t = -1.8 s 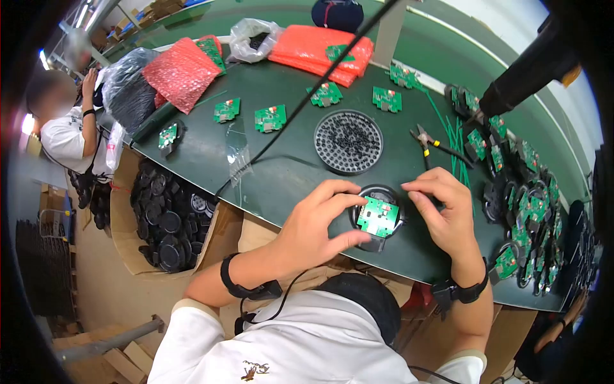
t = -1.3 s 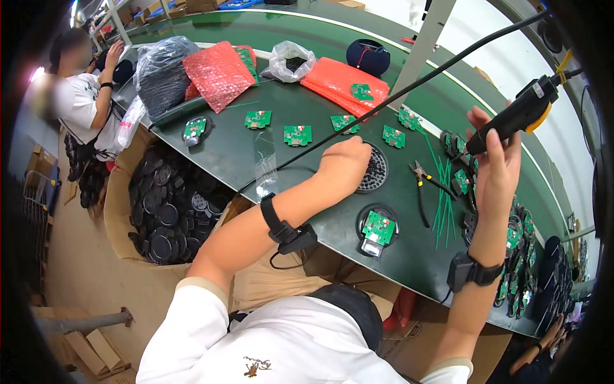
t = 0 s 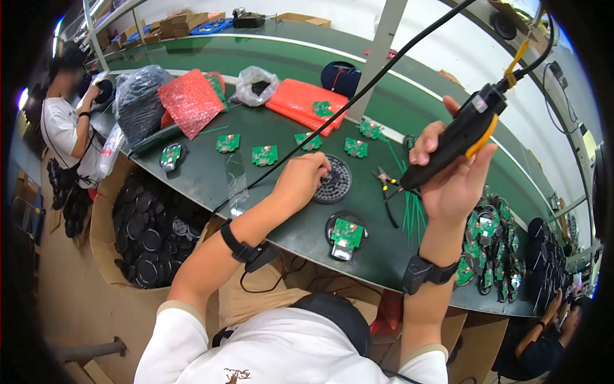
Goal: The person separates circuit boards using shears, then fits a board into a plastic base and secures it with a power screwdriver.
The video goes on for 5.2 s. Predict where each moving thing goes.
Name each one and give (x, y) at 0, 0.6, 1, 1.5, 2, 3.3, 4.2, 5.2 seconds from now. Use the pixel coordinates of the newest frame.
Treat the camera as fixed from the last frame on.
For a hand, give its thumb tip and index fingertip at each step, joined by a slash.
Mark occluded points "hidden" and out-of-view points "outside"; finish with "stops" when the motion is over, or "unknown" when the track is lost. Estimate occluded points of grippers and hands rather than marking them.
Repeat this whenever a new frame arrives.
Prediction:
black and orange power screwdriver: (459, 136) (441, 158) (426, 161) (413, 163) (411, 168) (383, 167) (379, 168) (369, 169)
left hand: (324, 170)/(325, 169) (339, 203)/(342, 199) (341, 220)/(344, 214) (339, 223)/(343, 214) (339, 252)/(342, 228) unknown
right hand: (499, 146)/(443, 98) (429, 169)/(410, 122) (392, 158)/(393, 137) (374, 161)/(382, 144) (376, 167)/(385, 152) (352, 169)/(360, 154) stops

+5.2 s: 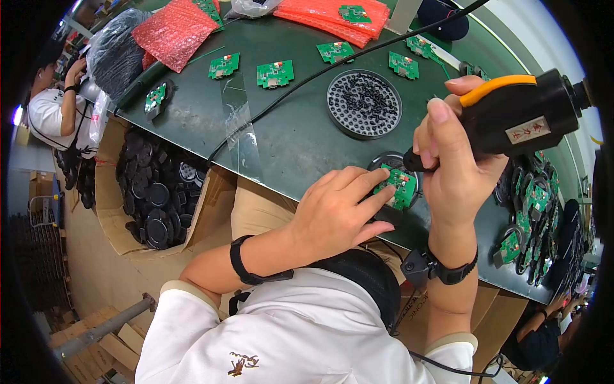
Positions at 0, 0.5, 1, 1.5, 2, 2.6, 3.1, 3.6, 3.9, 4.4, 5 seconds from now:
black and orange power screwdriver: (506, 118) (500, 119) (493, 118) (534, 112) hidden hidden hidden hidden hidden hidden hidden
black base with green circuit board: (396, 185) (396, 185) (396, 185) (395, 188) (407, 186) (427, 205) (438, 227) (446, 247) (468, 226) (551, 288) (544, 277)
left hand: (383, 228)/(390, 191) (383, 229)/(391, 191) (383, 229)/(390, 191) (382, 230)/(390, 193) (379, 221)/(394, 193) (415, 218)/(429, 190) (418, 238)/(441, 220) (424, 257)/(455, 246) (404, 217)/(428, 198) (350, 170)/(362, 164) (356, 169)/(364, 167)
right hand: (431, 100)/(444, 77) (421, 104)/(439, 83) (412, 108)/(435, 93) (456, 95)/(463, 58) (531, 110)/(533, 88) (437, 216)/(448, 193) (441, 230)/(461, 215) (445, 245)/(461, 243) (471, 256)/(479, 252) (546, 293)/(546, 296) (542, 286)/(542, 285)

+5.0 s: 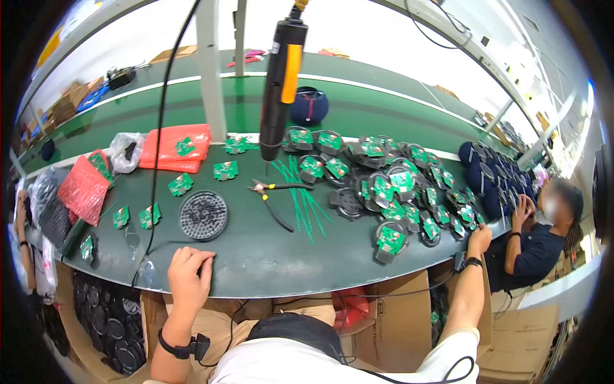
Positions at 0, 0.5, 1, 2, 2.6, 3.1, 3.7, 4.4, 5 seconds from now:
round black plastic base: hidden hidden hidden hidden (106, 304) (120, 240) (213, 262) (220, 260) (219, 261)
green circuit board: (225, 170) (225, 170) (225, 170) (225, 170) (225, 170) (225, 170) (225, 170) (225, 170) (222, 189)
left hand: (208, 260)/(210, 257) (209, 262)/(207, 258) (163, 267)/(164, 261) (133, 295)/(127, 295) (104, 307)/(103, 308) (109, 246)/(99, 242) (197, 269)/(191, 260) (224, 292)/(216, 270) (233, 290)/(217, 267)
right hand: (480, 228)/(480, 227) (475, 208)/(476, 204) (268, 270)/(267, 266) (252, 276)/(250, 274) (248, 279)/(245, 278) (249, 283)/(248, 282) (224, 260)/(218, 249) (233, 204)/(225, 194) (224, 206)/(225, 186)

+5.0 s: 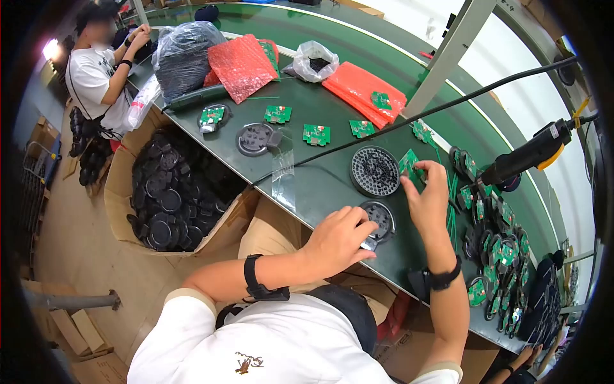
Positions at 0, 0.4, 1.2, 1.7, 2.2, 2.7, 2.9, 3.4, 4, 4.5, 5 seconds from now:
green circuit board: (412, 165) (387, 211) (383, 216) (381, 223) (378, 223) (374, 221) (376, 216) hidden hidden hidden hidden
left hand: (370, 255)/(376, 228) (374, 215)/(377, 199) (366, 218)/(375, 193) (364, 241)/(380, 203) (360, 250)/(378, 218) (353, 241)/(368, 218) (369, 234)/(377, 215) (371, 227)/(377, 209) (370, 226)/(377, 208) (370, 225)/(383, 210) (371, 226)/(384, 212)
right hand: (405, 180)/(419, 166) (387, 226)/(399, 202) (396, 220)/(395, 208) (396, 225)/(393, 213) (385, 233)/(388, 216) (375, 244)/(378, 220) (382, 234)/(385, 215) (388, 230)/(386, 210) stops

